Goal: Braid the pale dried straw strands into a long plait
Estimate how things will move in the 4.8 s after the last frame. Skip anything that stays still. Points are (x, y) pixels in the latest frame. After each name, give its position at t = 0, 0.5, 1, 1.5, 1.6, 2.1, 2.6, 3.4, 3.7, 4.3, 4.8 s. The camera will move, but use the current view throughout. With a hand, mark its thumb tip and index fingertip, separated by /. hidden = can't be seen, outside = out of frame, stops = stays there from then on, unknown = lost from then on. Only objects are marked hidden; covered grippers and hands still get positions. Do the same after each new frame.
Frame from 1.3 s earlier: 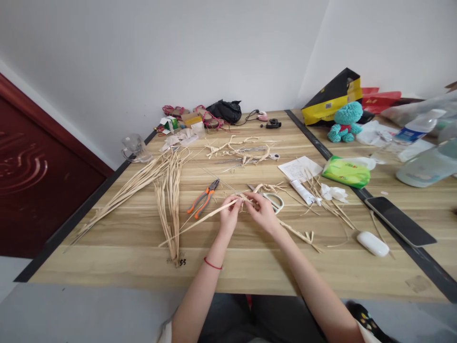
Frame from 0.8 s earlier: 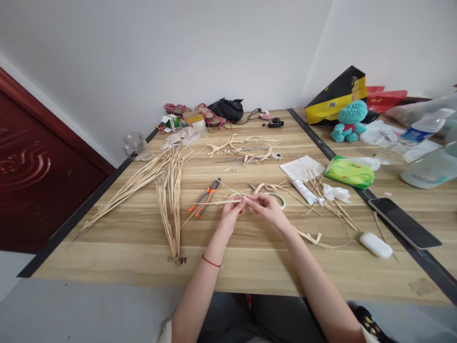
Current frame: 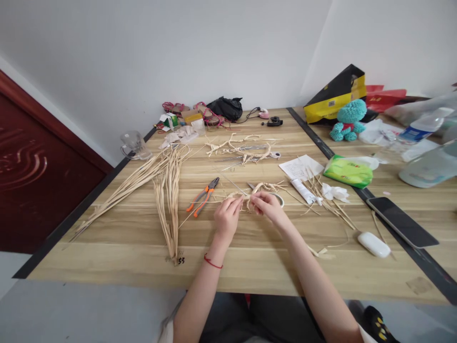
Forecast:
left hand: (241, 206)/(244, 199) (239, 203)/(240, 199) (236, 203)/(239, 198) (230, 202)/(229, 198) (230, 200)/(227, 198) (228, 198)/(225, 196) (227, 202)/(229, 195) stops

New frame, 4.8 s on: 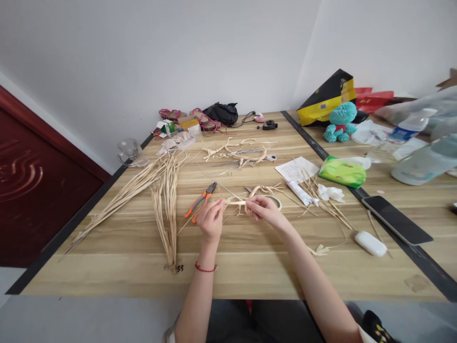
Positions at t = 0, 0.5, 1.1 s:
pale straw braid with loose ends: (240, 203) (238, 206) (238, 213)
right hand: (248, 204)/(247, 207) (246, 208)/(244, 212) (245, 214)/(242, 217)

